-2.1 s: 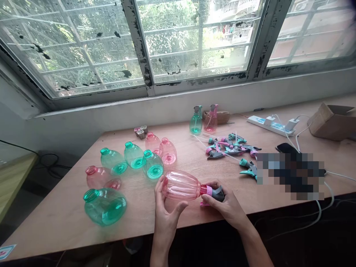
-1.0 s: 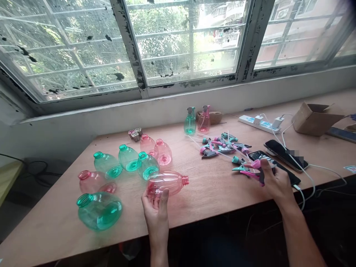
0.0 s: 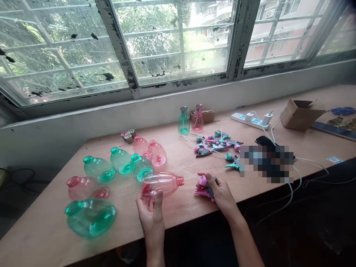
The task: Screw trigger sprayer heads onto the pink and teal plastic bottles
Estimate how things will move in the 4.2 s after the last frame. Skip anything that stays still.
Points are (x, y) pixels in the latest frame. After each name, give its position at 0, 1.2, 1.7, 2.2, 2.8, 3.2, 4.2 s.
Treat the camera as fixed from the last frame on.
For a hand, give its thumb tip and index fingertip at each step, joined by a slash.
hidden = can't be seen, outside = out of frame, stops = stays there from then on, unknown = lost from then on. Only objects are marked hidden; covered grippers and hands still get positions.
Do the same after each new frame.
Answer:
black smartphone with lit screen: (266, 165) (259, 160) (260, 160) (263, 162) (262, 165) (266, 167) (266, 167)
right hand: (207, 175)/(199, 175) (250, 159)/(262, 150) (252, 159)/(264, 153) (255, 165)/(268, 156) (241, 162)/(251, 155) (198, 193)/(206, 175) (211, 185)/(209, 176)

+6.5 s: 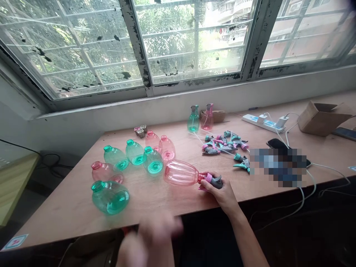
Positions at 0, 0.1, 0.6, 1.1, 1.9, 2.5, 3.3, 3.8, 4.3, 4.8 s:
left hand: (150, 219)/(147, 193) (155, 195)/(150, 180) (175, 183)/(165, 169) (186, 182)/(171, 171) (187, 183)/(168, 169) (185, 182)/(163, 168) (184, 182)/(163, 169) (178, 180)/(159, 171) (177, 180)/(165, 168) (180, 180)/(164, 168)

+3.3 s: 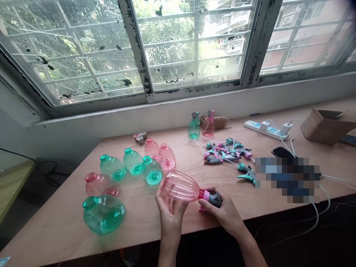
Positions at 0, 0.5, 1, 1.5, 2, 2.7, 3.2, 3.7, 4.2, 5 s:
pink ribbed plastic bottle: (181, 186) (184, 185) (184, 185) (184, 183) (183, 185) (184, 188) (185, 193) (184, 191) (183, 191) (185, 188)
pink and grey trigger sprayer head: (212, 200) (216, 199) (216, 199) (215, 198) stops
left hand: (185, 197)/(163, 181) (179, 195)/(158, 183) (178, 195)/(165, 180) (181, 194)/(164, 180) (186, 195)/(165, 178) (176, 196)/(166, 181) (183, 202)/(171, 182) stops
right hand: (200, 200)/(201, 194) (203, 199)/(204, 194) (203, 198)/(204, 194) (203, 198)/(203, 193) (203, 197)/(202, 192) (204, 195)/(205, 194) (207, 194)/(207, 191) (205, 198)/(204, 195) stops

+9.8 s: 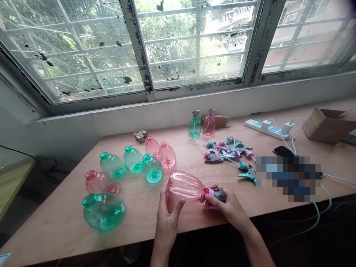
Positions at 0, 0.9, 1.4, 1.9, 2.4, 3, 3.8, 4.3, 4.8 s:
pink ribbed plastic bottle: (186, 187) (189, 192) (178, 247) (166, 253) (139, 248) (230, 139) (224, 132) (221, 128) (221, 128)
pink and grey trigger sprayer head: (217, 196) (221, 201) (221, 256) outside (200, 230) (256, 121) (237, 116) (229, 113) (229, 113)
teal ribbed plastic bottle: (104, 212) (104, 212) (104, 212) (104, 212) (104, 212) (104, 212) (104, 212) (123, 209) (168, 194)
teal and grey trigger sprayer head: (248, 172) (248, 172) (248, 172) (248, 172) (248, 172) (248, 172) (248, 172) (244, 176) (241, 184)
left hand: (182, 197)/(170, 179) (181, 206)/(171, 183) outside/(163, 205) (157, 217)/(158, 204) (123, 228)/(130, 210) (173, 204)/(170, 188) unknown
right hand: (206, 194)/(205, 194) (209, 195)/(210, 201) (205, 200)/(204, 224) (201, 211)/(201, 225) (219, 205)/(196, 204) (231, 135)/(240, 129) unknown

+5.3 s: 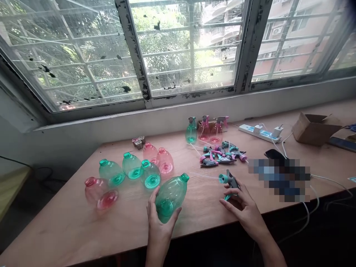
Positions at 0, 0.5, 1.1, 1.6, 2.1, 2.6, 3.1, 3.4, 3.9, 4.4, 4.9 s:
teal ribbed plastic bottle: (171, 197) (178, 196) (175, 195) (185, 204) (183, 197) (184, 196) (183, 196) (182, 197) (184, 194) stops
teal and grey trigger sprayer head: (230, 185) (234, 184) (234, 185) (219, 206) (216, 209) stops
left hand: (177, 203)/(158, 188) (180, 203)/(164, 185) (179, 203)/(161, 185) (187, 210)/(176, 190) (185, 209)/(167, 188) (181, 207)/(169, 189) (183, 208)/(169, 189) (186, 208)/(169, 190) (185, 206)/(168, 188) (188, 206)/(170, 189) (189, 208)/(170, 187)
right hand: (223, 199)/(225, 197) (226, 198)/(228, 195) (228, 198)/(229, 197) (219, 202)/(219, 192) (204, 207)/(207, 202) stops

